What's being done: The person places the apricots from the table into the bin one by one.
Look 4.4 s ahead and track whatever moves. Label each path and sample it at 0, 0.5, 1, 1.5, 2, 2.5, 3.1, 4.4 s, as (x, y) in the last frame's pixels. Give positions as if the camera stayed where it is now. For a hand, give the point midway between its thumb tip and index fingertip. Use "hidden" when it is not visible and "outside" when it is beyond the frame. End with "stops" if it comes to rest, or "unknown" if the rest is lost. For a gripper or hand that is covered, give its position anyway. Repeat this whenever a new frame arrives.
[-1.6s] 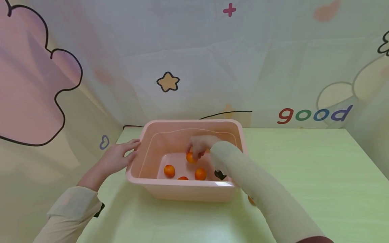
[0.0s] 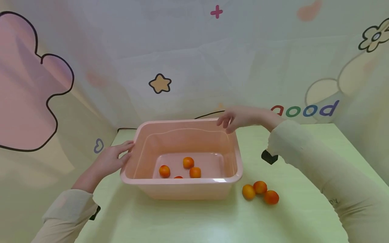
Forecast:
yellow-orange apricot: (249, 192) (249, 192) (249, 192) (249, 192) (249, 192) (249, 192) (248, 190) (247, 141)
right hand: (222, 129) (244, 135) (251, 151) (251, 167) (247, 179) (244, 186) (246, 188) (245, 142)

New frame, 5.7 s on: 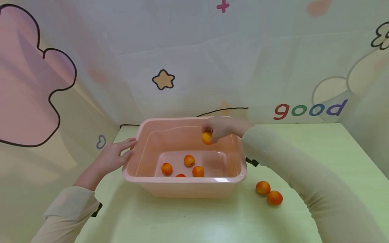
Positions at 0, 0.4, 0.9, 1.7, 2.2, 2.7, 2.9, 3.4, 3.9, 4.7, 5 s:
yellow-orange apricot: (208, 138) (206, 133) (196, 140) (198, 150) (204, 151) (211, 152) stops
right hand: (211, 138) (209, 134) (200, 140) (199, 151) unknown

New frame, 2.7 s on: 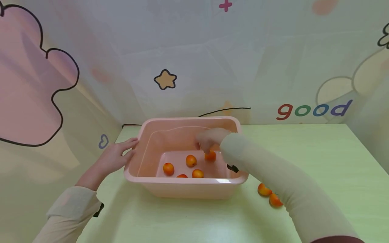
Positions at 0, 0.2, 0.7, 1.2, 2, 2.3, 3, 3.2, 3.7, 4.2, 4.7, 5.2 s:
orange apricot: (264, 189) (264, 189) (264, 189) (264, 189) (264, 189) (264, 189) (264, 189) (264, 189) (262, 186) (262, 184) (265, 178) (267, 163)
right hand: (201, 148) (204, 145) (213, 136) (233, 132) (262, 153) (264, 164) (262, 180) (260, 181) (256, 182) (256, 181) (259, 175) (261, 160)

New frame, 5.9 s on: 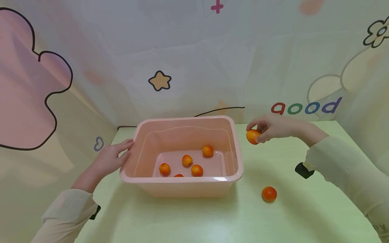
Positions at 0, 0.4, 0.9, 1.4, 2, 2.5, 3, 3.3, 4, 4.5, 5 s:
orange apricot: (253, 136) (239, 130) (220, 131) (204, 133) (194, 141) (194, 149) (197, 155) (199, 157) (201, 161) stops
right hand: (249, 136) (236, 131) (220, 130) (203, 134) (193, 141) (193, 145) (194, 150) (197, 150) unknown

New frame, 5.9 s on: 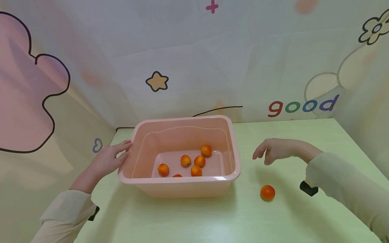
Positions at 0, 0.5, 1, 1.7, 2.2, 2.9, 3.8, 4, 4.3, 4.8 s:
red-orange apricot: (267, 192) (267, 192) (267, 192) (266, 192) (264, 192) (264, 174) (246, 137) (238, 132) (222, 126) (199, 126)
right hand: (256, 160) (261, 176) (263, 183) (262, 187) (260, 187) (258, 171) (242, 138) (234, 134) (219, 127) (198, 127)

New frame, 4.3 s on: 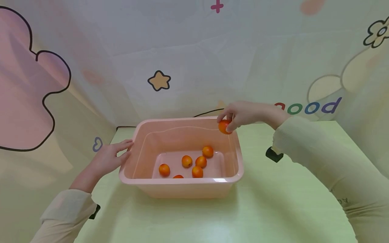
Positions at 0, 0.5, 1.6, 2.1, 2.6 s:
red-orange apricot: (226, 127) (202, 126) (190, 142) (192, 147) hidden
right hand: (222, 128) (201, 128) (191, 140) (194, 147) unknown

